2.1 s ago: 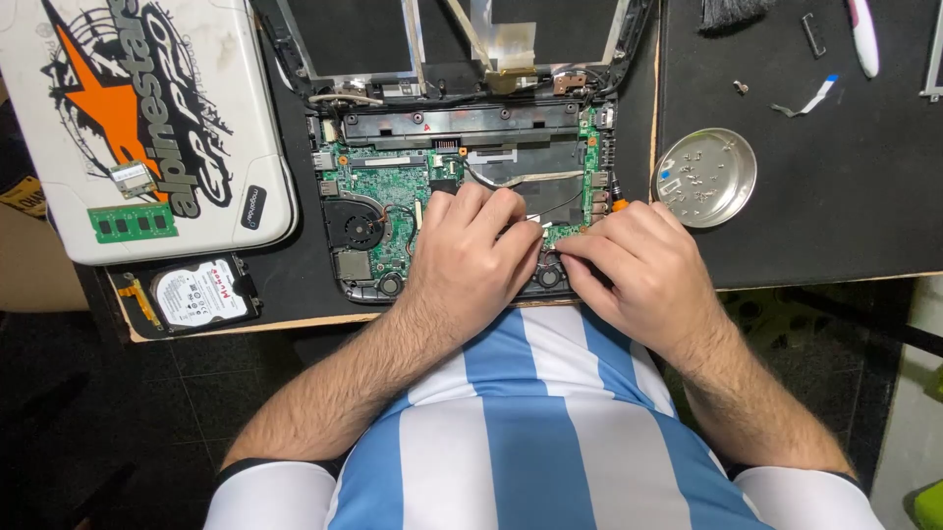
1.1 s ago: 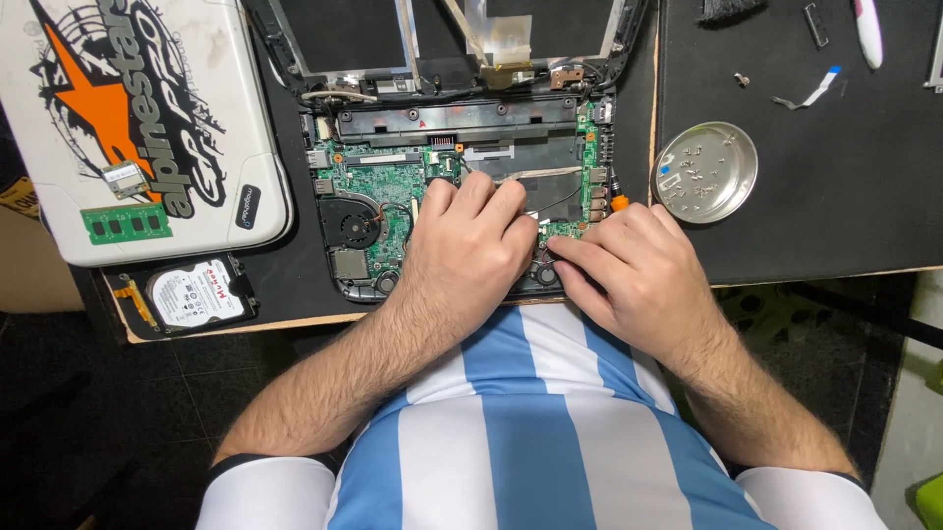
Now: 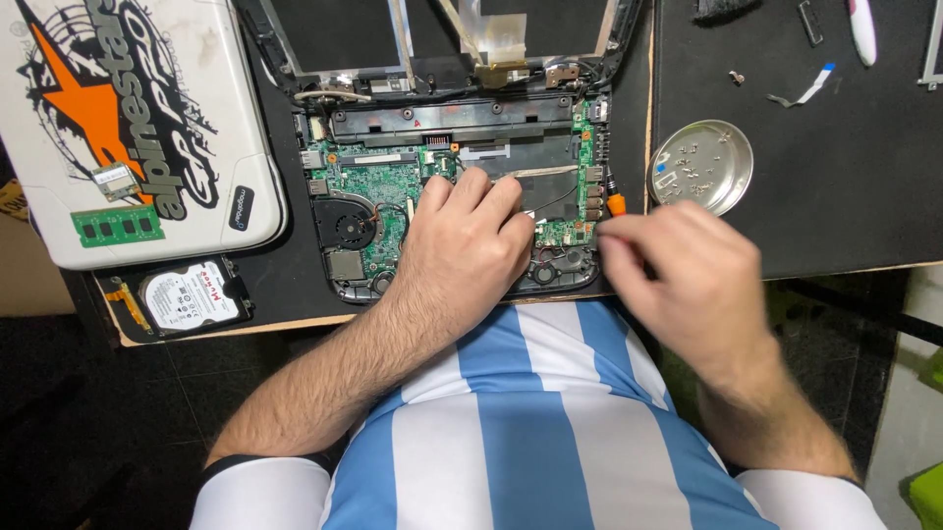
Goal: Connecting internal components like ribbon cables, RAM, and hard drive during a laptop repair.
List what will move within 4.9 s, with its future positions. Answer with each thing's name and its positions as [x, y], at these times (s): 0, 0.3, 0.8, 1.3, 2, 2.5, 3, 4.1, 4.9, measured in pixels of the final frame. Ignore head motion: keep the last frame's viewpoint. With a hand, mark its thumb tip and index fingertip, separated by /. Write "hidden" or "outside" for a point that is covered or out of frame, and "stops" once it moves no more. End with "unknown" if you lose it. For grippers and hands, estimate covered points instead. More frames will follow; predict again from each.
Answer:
orange and red screwdriver: [616, 205] [625, 231] [678, 257] [619, 233] [616, 238] [615, 242] stops
right hand: [606, 232]/[597, 226] [619, 261]/[639, 236] [725, 266]/[712, 238] [579, 228]/[640, 221] [576, 231]/[635, 228] [577, 236]/[635, 234] [578, 237]/[637, 236] [582, 236]/[639, 236] [571, 235]/[622, 236]

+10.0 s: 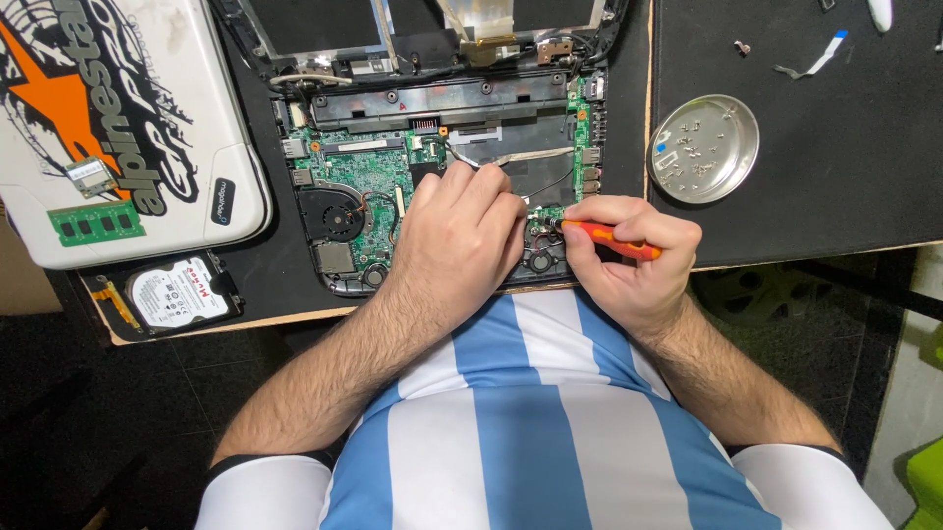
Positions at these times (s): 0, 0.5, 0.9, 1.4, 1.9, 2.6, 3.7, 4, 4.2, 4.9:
orange and red screwdriver: [606, 237] [609, 234] [643, 232] [641, 217] [644, 220] [642, 232] [656, 235] [637, 239] [630, 221] [616, 209]
left hand: [516, 214]/[513, 214] [527, 211]/[521, 213] [532, 211]/[518, 217] [537, 216]/[535, 209] [513, 223]/[516, 217] [383, 289]/[362, 293] [383, 291]/[361, 295] [385, 293]/[361, 296] [387, 295]/[363, 298] [355, 307]/[338, 316]
right hand: [561, 219]/[615, 222] [565, 217]/[621, 220] [608, 211]/[670, 223] [601, 201]/[657, 204] [603, 201]/[661, 205] [630, 223]/[681, 214] [635, 229]/[670, 261] [636, 236]/[647, 257] [626, 231]/[646, 250] [550, 282]/[562, 295]

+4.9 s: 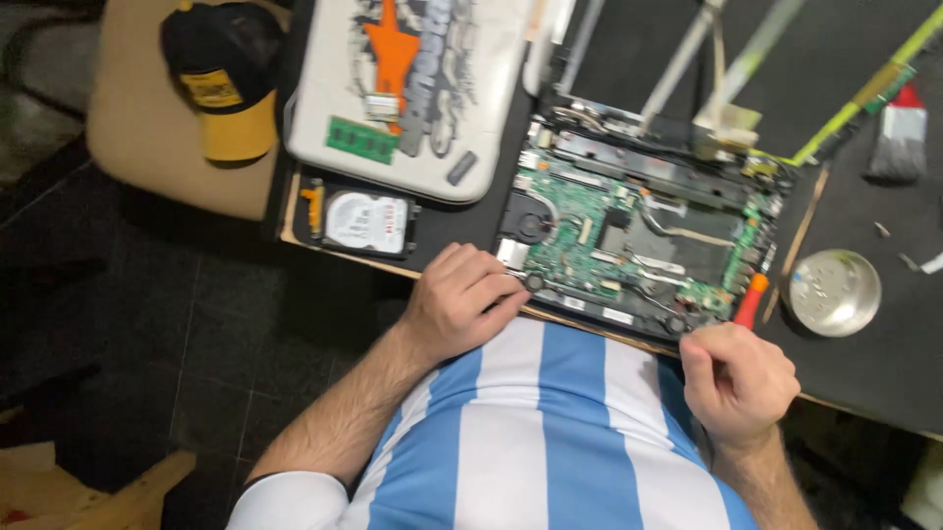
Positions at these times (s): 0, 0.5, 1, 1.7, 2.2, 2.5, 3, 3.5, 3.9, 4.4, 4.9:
green RAM module: [361, 140] [369, 141] [466, 236] [593, 273] [595, 240] [586, 199] [586, 193] stops
left hand: [530, 288]/[512, 289] [394, 154]/[338, 114] [469, 239]/[457, 214] [571, 265]/[596, 259] [577, 220]/[583, 222] [572, 193]/[572, 201] [566, 185]/[566, 191] [564, 185]/[563, 193] [567, 192]/[572, 188] [567, 192]/[582, 175] [563, 193]/[580, 173]
right hand: [694, 335]/[692, 353] [611, 342]/[619, 354] [603, 323]/[597, 314] [598, 298]/[633, 257] [604, 273]/[615, 253] [617, 221]/[608, 212] [607, 212]/[602, 211] stops

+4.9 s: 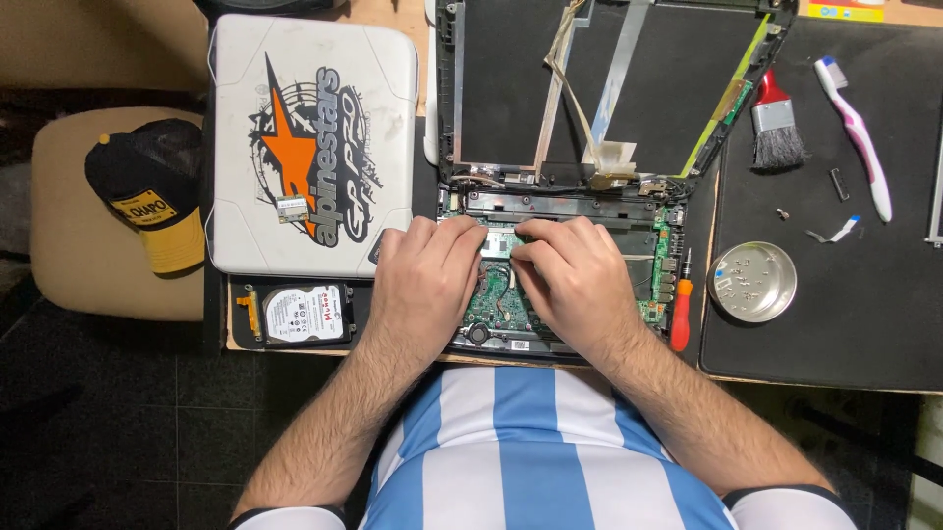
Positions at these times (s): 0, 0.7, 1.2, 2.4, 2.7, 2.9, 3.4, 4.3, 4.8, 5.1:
small wireless card with white label: [292, 209] [292, 209] [292, 209] [293, 218] [425, 287] [517, 335] [547, 338] [542, 276] stops
left hand: [474, 250]/[485, 229] [471, 251]/[480, 230] [466, 256]/[482, 215] [308, 223]/[284, 211] [333, 244]/[345, 241] [519, 346]/[510, 317] [546, 358]/[544, 318] [520, 303]/[508, 280] [517, 300]/[506, 288] [518, 301]/[507, 290]
right hand: [523, 254]/[518, 255] [525, 257]/[517, 257] [532, 258]/[517, 253] [547, 368]/[545, 368] [542, 374]/[543, 369] [541, 361]/[538, 343] [558, 355]/[560, 340] [557, 283]/[567, 285] stops

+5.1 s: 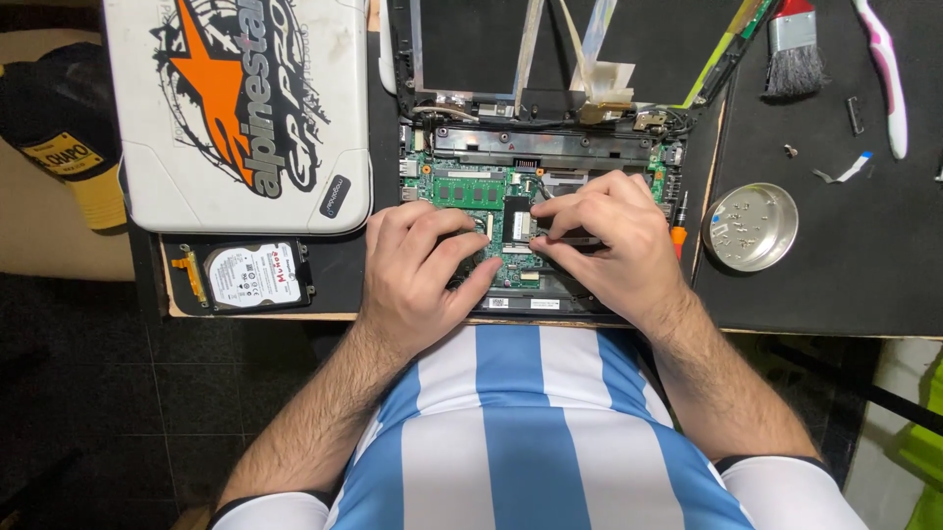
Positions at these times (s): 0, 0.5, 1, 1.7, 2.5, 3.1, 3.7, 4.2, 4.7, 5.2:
orange and red screwdriver: [678, 238] [678, 238] [678, 238] [678, 238] [678, 238] [678, 238] [720, 284] [722, 326] [880, 307] [856, 271]
small wireless card with white label: [523, 225] [524, 226] [523, 226] [525, 222] [525, 218] [542, 218] [545, 223] [550, 223] [539, 224] [542, 220]
left hand: [498, 255]/[485, 243] [499, 254]/[486, 242] [505, 259]/[501, 239] [523, 270]/[523, 241] [528, 271]/[525, 241] [538, 266]/[539, 232] [519, 249]/[536, 223] [524, 235]/[500, 283] [527, 265]/[525, 251] [541, 269]/[532, 234]
right hand: [540, 230]/[552, 235] [545, 225]/[543, 226] [554, 225]/[544, 228] [551, 232]/[542, 222] [562, 245]/[552, 237] [669, 306]/[675, 287] [719, 306]/[727, 289] [694, 308]/[700, 297] [849, 291]/[862, 286] [813, 251]/[843, 256]

